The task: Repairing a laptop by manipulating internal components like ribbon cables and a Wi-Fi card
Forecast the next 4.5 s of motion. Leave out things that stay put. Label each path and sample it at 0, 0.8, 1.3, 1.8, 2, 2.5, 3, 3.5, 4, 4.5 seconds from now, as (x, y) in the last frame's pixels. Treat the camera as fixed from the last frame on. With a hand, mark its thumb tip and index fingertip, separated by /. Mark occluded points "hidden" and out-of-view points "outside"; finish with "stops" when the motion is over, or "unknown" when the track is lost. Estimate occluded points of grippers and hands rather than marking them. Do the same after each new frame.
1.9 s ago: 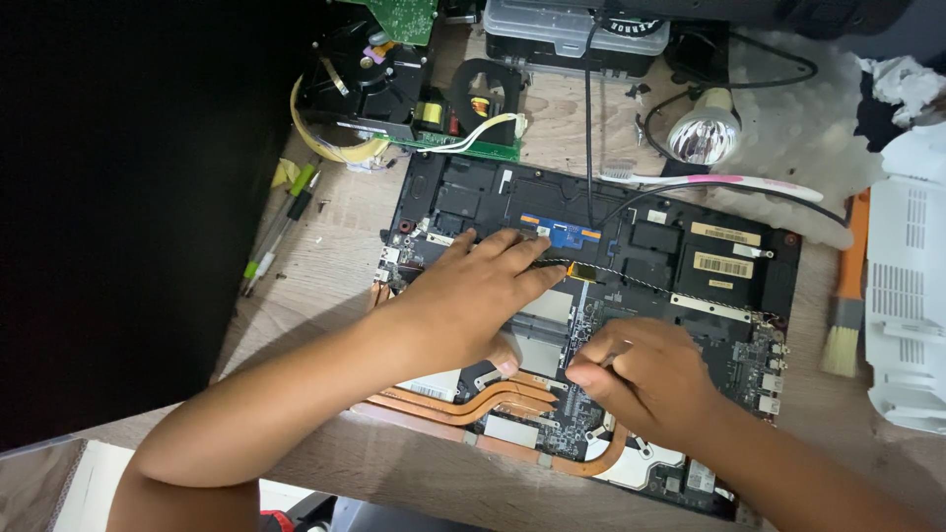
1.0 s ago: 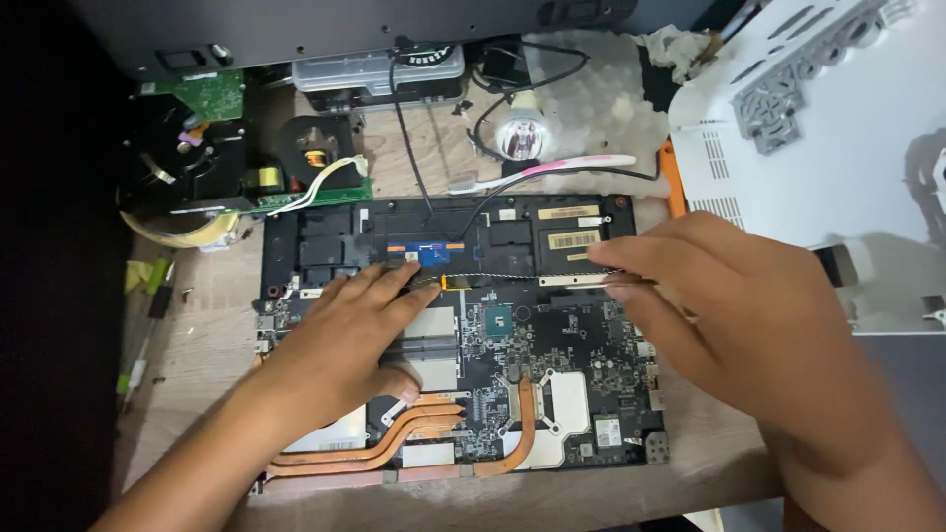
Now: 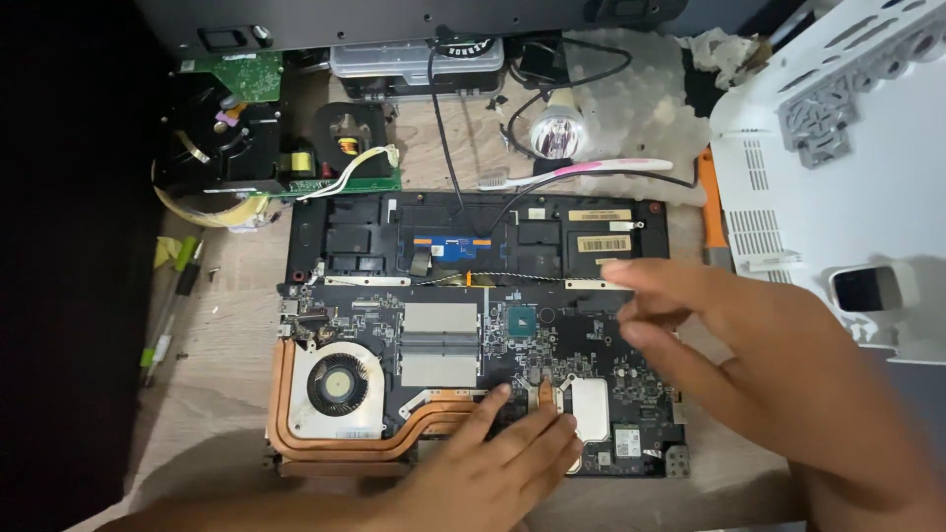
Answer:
thin metal tweezers: hidden hidden hidden (654, 434) (649, 431) (635, 425) (681, 454) (679, 450) stops
left hand: (546, 493)/(579, 446) (534, 524)/(576, 447) (530, 530)/(576, 444) (540, 515)/(577, 441) (529, 529)/(579, 441) (636, 444)/(638, 409) (659, 449)/(645, 440) (648, 446)/(618, 438) (656, 449)/(665, 438) (646, 453)/(634, 445)
right hand: (642, 343)/(610, 261) (621, 402)/(629, 395) (619, 394)/(627, 390) outside/(691, 450) (771, 501)/(682, 439) (690, 456)/(674, 437) (703, 479)/(710, 445) (705, 476)/(681, 484) (734, 470)/(705, 445) (711, 437)/(691, 471)

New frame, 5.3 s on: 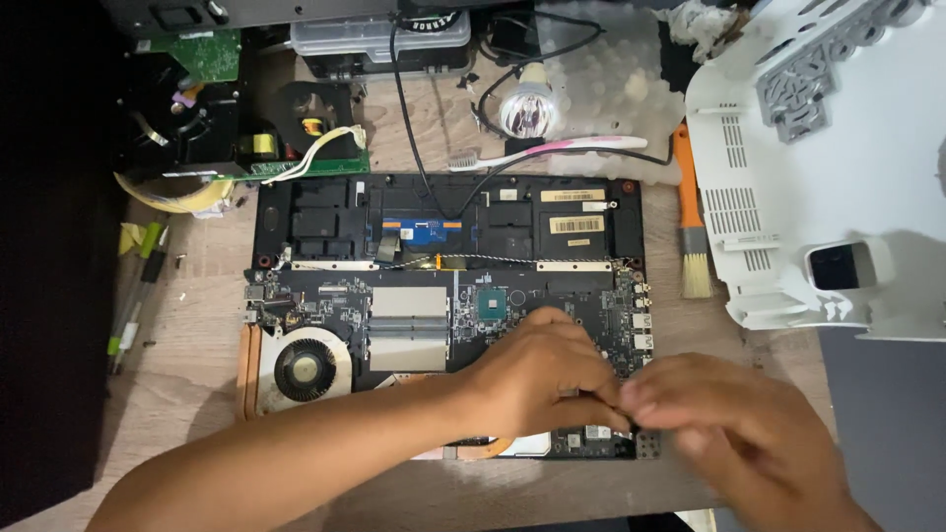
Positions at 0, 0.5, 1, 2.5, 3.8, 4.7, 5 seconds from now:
small green Wi-Fi card with white label: (597, 429) (597, 429) (597, 429) (597, 429) (597, 429) (679, 382) (645, 372)
thin metal tweezers: (633, 421) (644, 418) (644, 406) (600, 396) hidden hidden hidden
left hand: (623, 433)/(609, 415) (619, 421)/(631, 414) (615, 412)/(641, 415) (617, 442)/(602, 410) (607, 458)/(605, 405) (596, 376)/(608, 366) (617, 387)/(619, 365)
right hand: (678, 423)/(637, 411) (674, 424)/(647, 409) (676, 410)/(643, 389) (640, 420)/(600, 387) (704, 416)/(681, 399) (703, 394)/(705, 391) (667, 381)/(664, 382)

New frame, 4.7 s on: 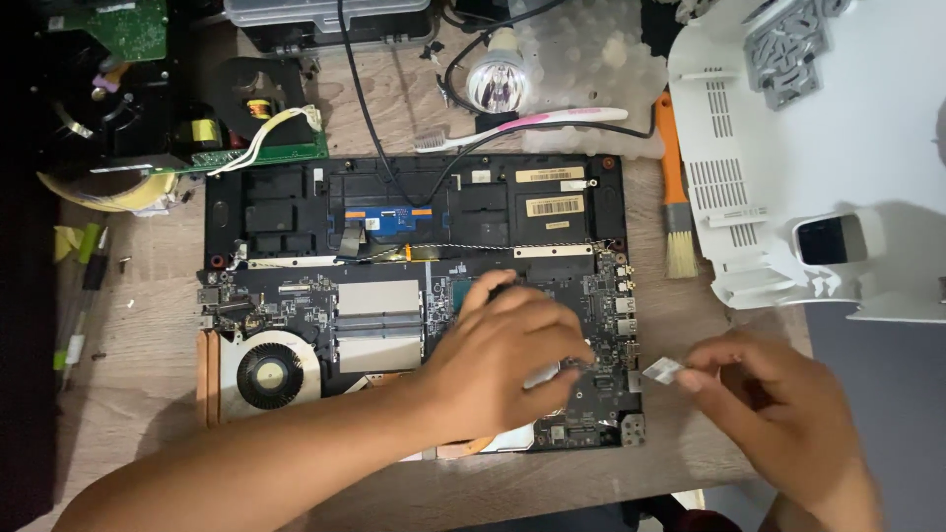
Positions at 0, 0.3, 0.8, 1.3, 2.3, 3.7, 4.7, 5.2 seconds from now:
small green Wi-Fi card with white label: (664, 371) (628, 365) (471, 289) (465, 290) (459, 293) (361, 240) (376, 225) (389, 236)
thin metal tweezers: hidden hidden (604, 262) hidden hidden (463, 252) stops
left hand: (576, 371)/(589, 360) (598, 383)/(600, 359) (468, 291)/(439, 336) (453, 299)/(455, 302) (450, 300)/(453, 296) (366, 240)/(412, 220) (369, 232)/(432, 204) (376, 241)/(436, 218)
right hand: (688, 380)/(690, 378) (651, 371)/(647, 372) (566, 268)/(554, 262) (619, 423)/(601, 394) (639, 198)/(635, 200) (479, 279)/(474, 234) (463, 294)/(431, 237) (485, 259)/(471, 248)

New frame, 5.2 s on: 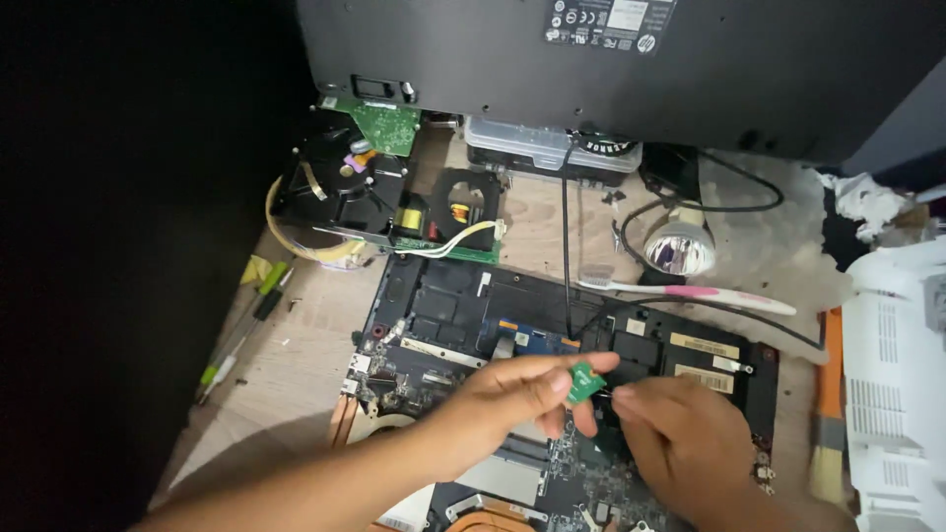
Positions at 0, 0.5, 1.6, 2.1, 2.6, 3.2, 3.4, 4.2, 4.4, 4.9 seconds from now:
left hand: (564, 378)/(607, 361) (573, 387)/(611, 357) (565, 375)/(610, 359) (566, 371)/(610, 357) (554, 391)/(613, 371) (557, 395)/(610, 371) (560, 392)/(612, 366) (566, 395)/(610, 366) stops
right hand: (629, 406)/(620, 392) (623, 403)/(613, 388) (627, 404)/(617, 384) (626, 406)/(614, 383) (624, 401)/(613, 387) (622, 399)/(615, 385) (622, 398)/(609, 384) (611, 408)/(594, 388) (624, 385)/(617, 372) (608, 405)/(598, 390)

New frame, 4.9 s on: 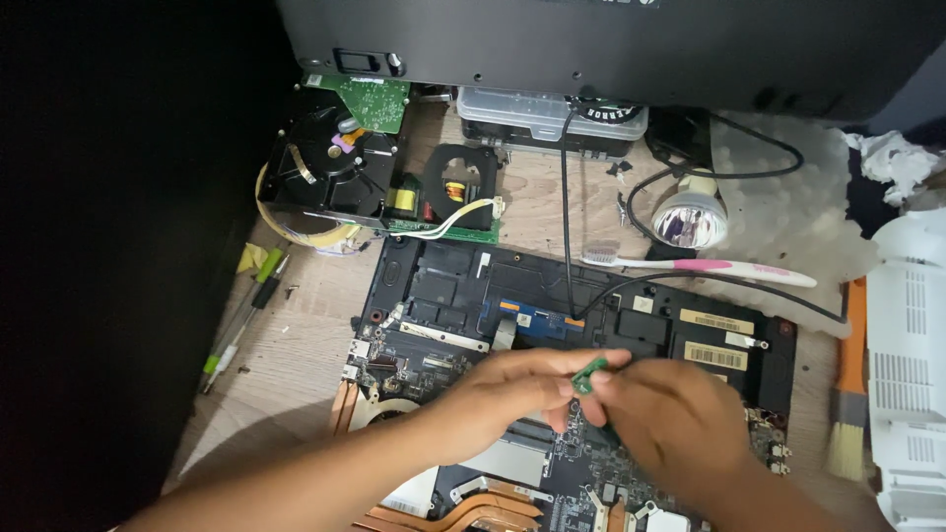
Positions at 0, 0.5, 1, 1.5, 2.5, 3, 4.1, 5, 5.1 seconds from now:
small green Wi-Fi card with white label: (588, 375) (587, 377) (588, 375) (585, 381) (594, 374) (594, 368) (584, 357) stops
left hand: (570, 387)/(617, 355) (571, 389)/(616, 354) (571, 385)/(614, 350) (559, 394)/(612, 362) (580, 393)/(612, 351) (578, 387)/(604, 347) (562, 365)/(585, 336) stops
right hand: (616, 391)/(604, 378) (609, 375)/(592, 423) (625, 378)/(613, 363) (624, 380)/(613, 363) (624, 372)/(615, 358) (625, 363)/(612, 347) (618, 367)/(611, 362) (610, 381)/(598, 368) (610, 382)/(595, 366)

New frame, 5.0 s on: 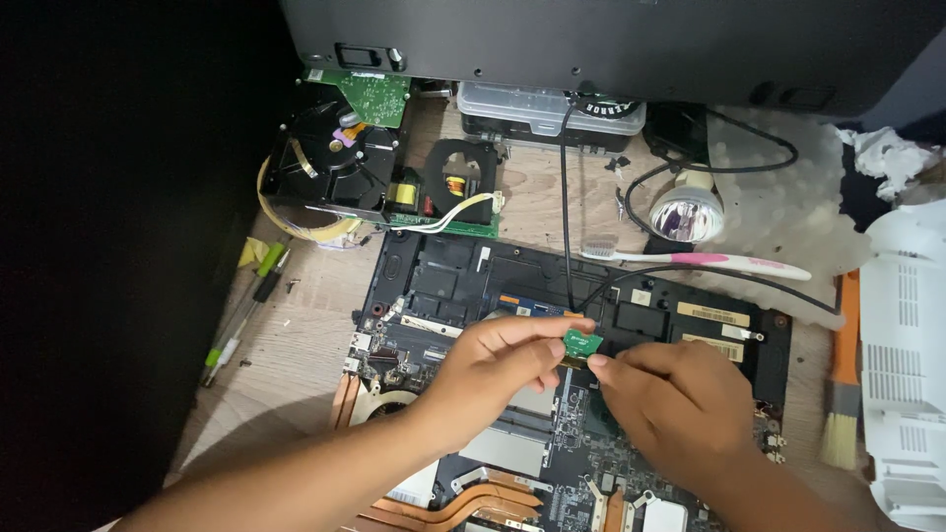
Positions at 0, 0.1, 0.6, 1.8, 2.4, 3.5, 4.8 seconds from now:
left hand: (557, 349)/(584, 325) (559, 350)/(584, 326) (566, 366)/(552, 353) (566, 361)/(563, 343) stops
right hand: (608, 370)/(596, 357) (608, 371)/(593, 355) (617, 381)/(611, 364) (613, 369)/(606, 358) (615, 363)/(606, 359) (615, 369)/(606, 361) (603, 387)/(590, 375)

